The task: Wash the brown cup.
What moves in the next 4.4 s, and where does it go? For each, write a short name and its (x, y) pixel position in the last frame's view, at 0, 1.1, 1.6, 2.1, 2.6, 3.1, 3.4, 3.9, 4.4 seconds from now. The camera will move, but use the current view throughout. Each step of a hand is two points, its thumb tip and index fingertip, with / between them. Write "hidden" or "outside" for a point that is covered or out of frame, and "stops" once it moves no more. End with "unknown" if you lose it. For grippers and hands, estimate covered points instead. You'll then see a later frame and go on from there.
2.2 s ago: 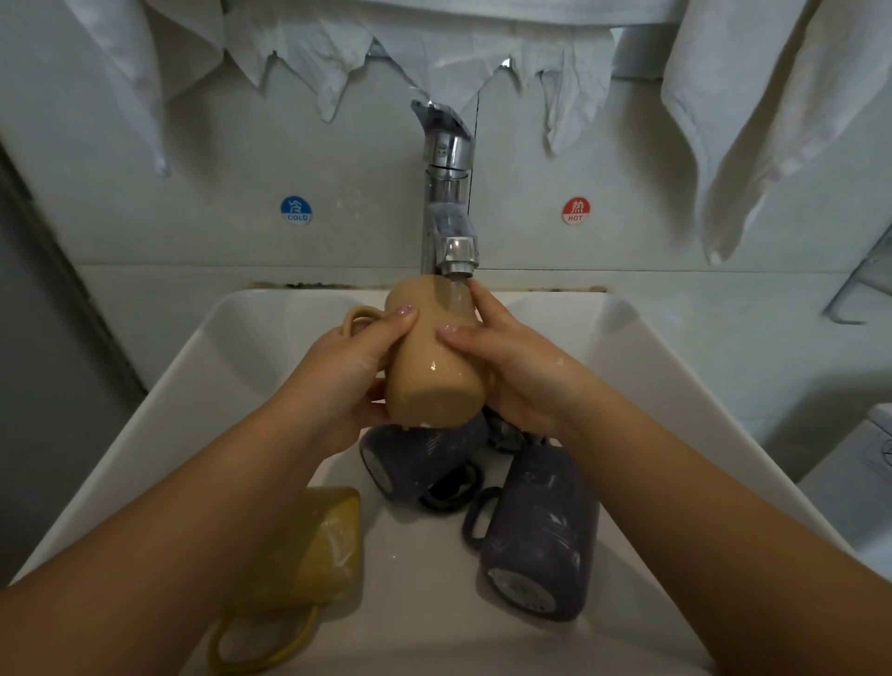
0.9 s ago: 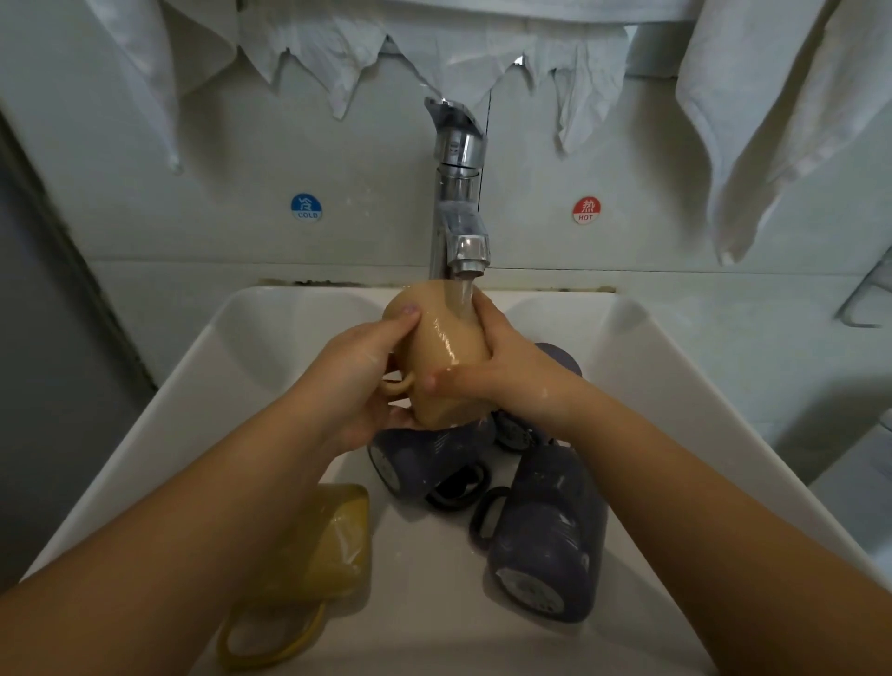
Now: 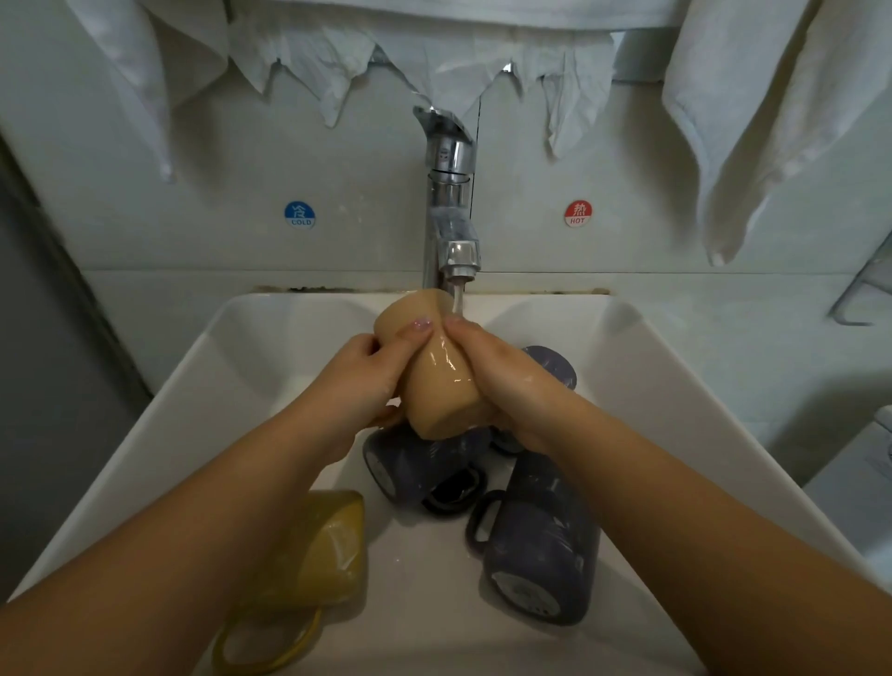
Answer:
light brown cup: (433, 364) (422, 351) (434, 350) (450, 354) (453, 358) (424, 362) (438, 366) (436, 360) (395, 338)
left hand: (425, 313)/(410, 336) (395, 268)/(396, 316) (421, 278)/(416, 321) (430, 288)/(454, 313) (448, 284)/(459, 329) (428, 305)/(413, 333) (435, 300)/(416, 335) (431, 297)/(410, 331) (372, 282)/(367, 315)
right hand: (440, 310)/(435, 334) (420, 311)/(422, 313) (447, 293)/(451, 266) (438, 295)/(491, 253) (431, 330)/(486, 258) (415, 323)/(421, 279) (445, 336)/(431, 298) (438, 337)/(438, 304) (478, 321)/(471, 295)

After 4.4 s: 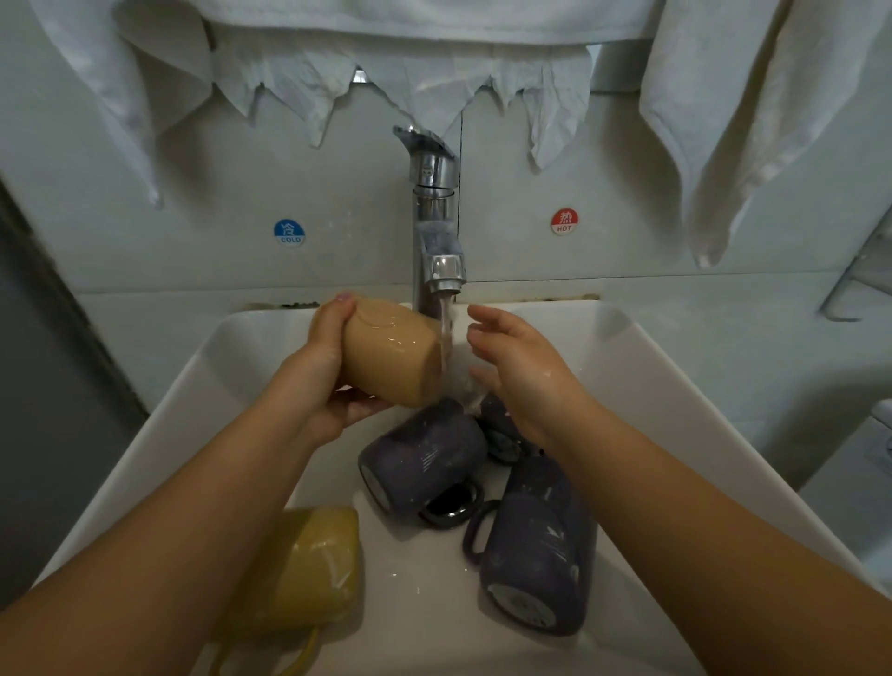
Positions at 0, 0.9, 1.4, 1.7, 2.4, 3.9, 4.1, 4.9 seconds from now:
light brown cup: (386, 351) (385, 342) (402, 347) (408, 357) (428, 349) (402, 367) stops
left hand: (360, 297)/(358, 330) (361, 301)/(351, 331) (381, 307)/(360, 331) (392, 311)/(367, 337) (479, 369)/(400, 283) (438, 422)/(407, 309) (442, 423)/(416, 312) (432, 429)/(413, 313)
right hand: (467, 332)/(460, 306) (373, 379)/(436, 295) (433, 343)/(426, 356) (499, 306)/(492, 347) (451, 334)/(437, 309) (413, 405)/(414, 374) (436, 367)/(433, 381) (449, 353)/(447, 384)

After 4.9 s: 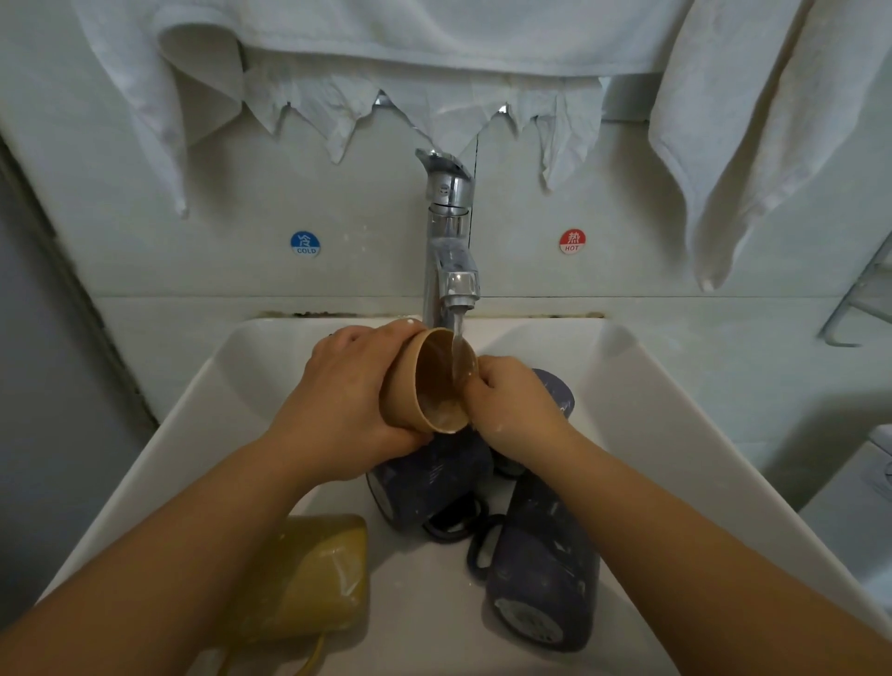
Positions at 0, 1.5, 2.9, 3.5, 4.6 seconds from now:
left hand: (443, 440)/(426, 326) (432, 440)/(434, 333) (439, 444)/(430, 334) (439, 451)/(443, 345) (440, 452)/(439, 333)
right hand: (459, 367)/(456, 397) (438, 391)/(438, 403) (437, 387)/(443, 396) (446, 370)/(441, 371) (452, 353)/(443, 366)

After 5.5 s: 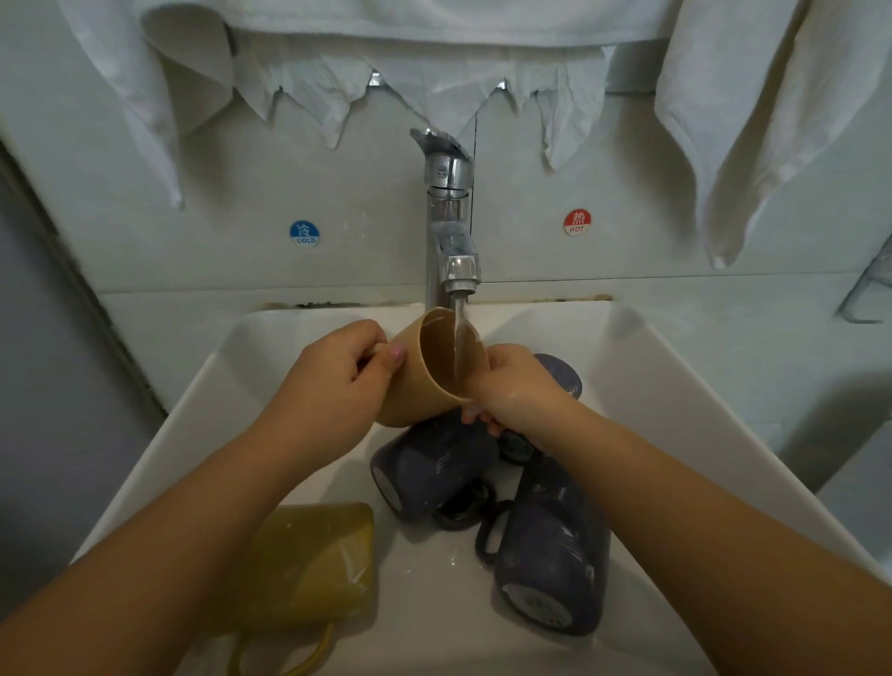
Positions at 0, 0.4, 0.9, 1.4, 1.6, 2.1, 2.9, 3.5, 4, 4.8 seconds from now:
light brown cup: (422, 371) (407, 378) (389, 389) (395, 405) (406, 404) (401, 405) (401, 403) (419, 371) (421, 357) (416, 360)
left hand: (400, 338)/(391, 375) (390, 331)/(380, 359) (385, 311)/(391, 316) (415, 327)/(409, 344) (425, 322)/(423, 336) (424, 320)/(428, 329) (421, 321)/(418, 327) (422, 321)/(396, 338) (411, 331)/(389, 370) (404, 351)/(376, 390)
right hand: (456, 380)/(455, 390) (443, 371)/(436, 371) (433, 386)/(449, 413) (447, 392)/(437, 385) (449, 356)/(449, 387) (443, 375)/(442, 389) (440, 368)/(440, 380) (462, 370)/(457, 387) (443, 380)/(432, 363) (412, 392)/(420, 391)

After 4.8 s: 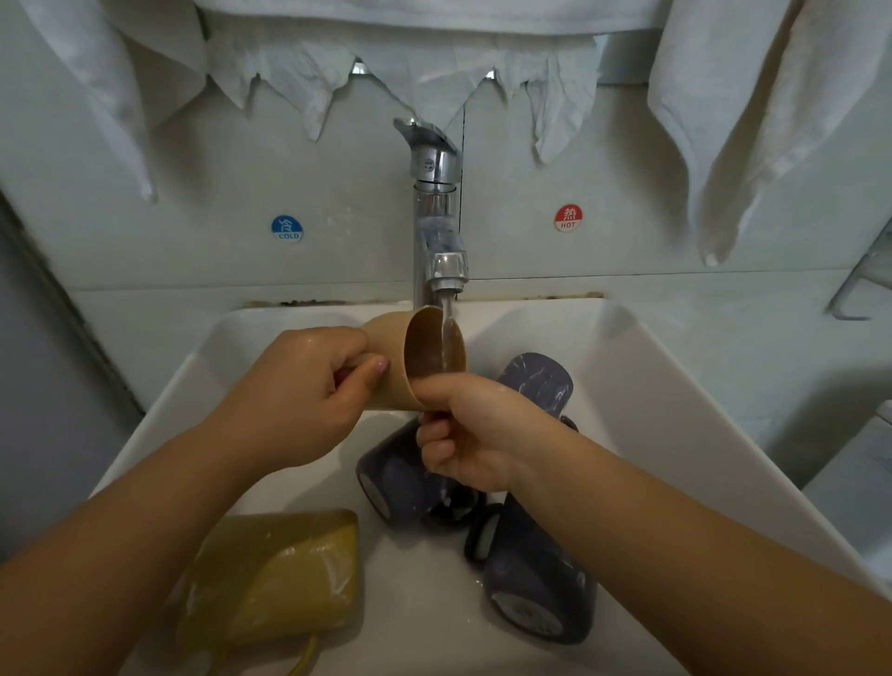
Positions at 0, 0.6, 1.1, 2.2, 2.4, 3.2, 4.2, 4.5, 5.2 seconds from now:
light brown cup: (401, 361) (399, 373) (389, 390) (406, 383) (397, 365) (396, 370) (439, 384) (440, 391) (390, 381)
left hand: (388, 352)/(358, 393) (382, 359)/(354, 399) (371, 344)/(328, 386) (396, 367)/(359, 401) (376, 341)/(352, 384) (382, 345)/(365, 387) (434, 362)/(421, 388) (431, 364)/(422, 394) (365, 331)/(369, 365)
right hand: (398, 394)/(406, 393) (442, 340)/(447, 348) (443, 351)/(445, 375) (448, 343)/(432, 370) (421, 365)/(420, 362) (420, 380)/(389, 345) (433, 355)/(436, 387) (444, 331)/(453, 376) (409, 384)/(431, 404)

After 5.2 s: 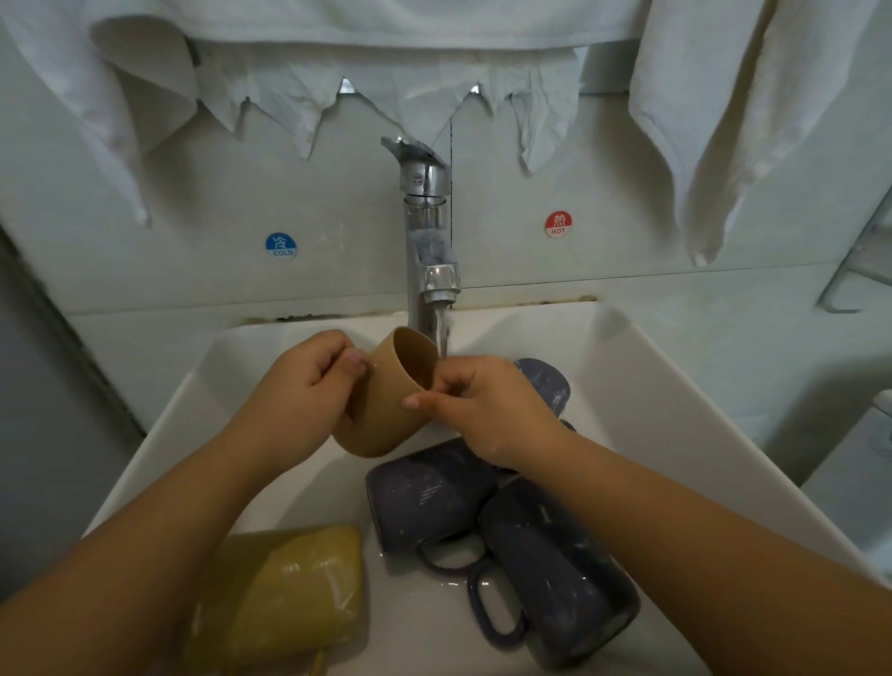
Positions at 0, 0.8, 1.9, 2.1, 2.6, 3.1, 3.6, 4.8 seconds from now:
light brown cup: (387, 393) (404, 396) (384, 386) (378, 384) (399, 383) (398, 403) (409, 401) (419, 434)
left hand: (361, 345)/(366, 378) (451, 449)/(400, 339) (426, 444)/(400, 338) (417, 442)/(399, 336) (441, 440)/(407, 320) (440, 438)/(377, 313) (441, 446)/(391, 325) (428, 410)/(399, 422)
right hand: (407, 395)/(430, 414) (412, 376)/(413, 401) (401, 415)/(395, 432) (400, 414)/(402, 419) (393, 397)/(386, 424) (428, 361)/(432, 392) (418, 361)/(409, 369) (422, 366)/(421, 399)

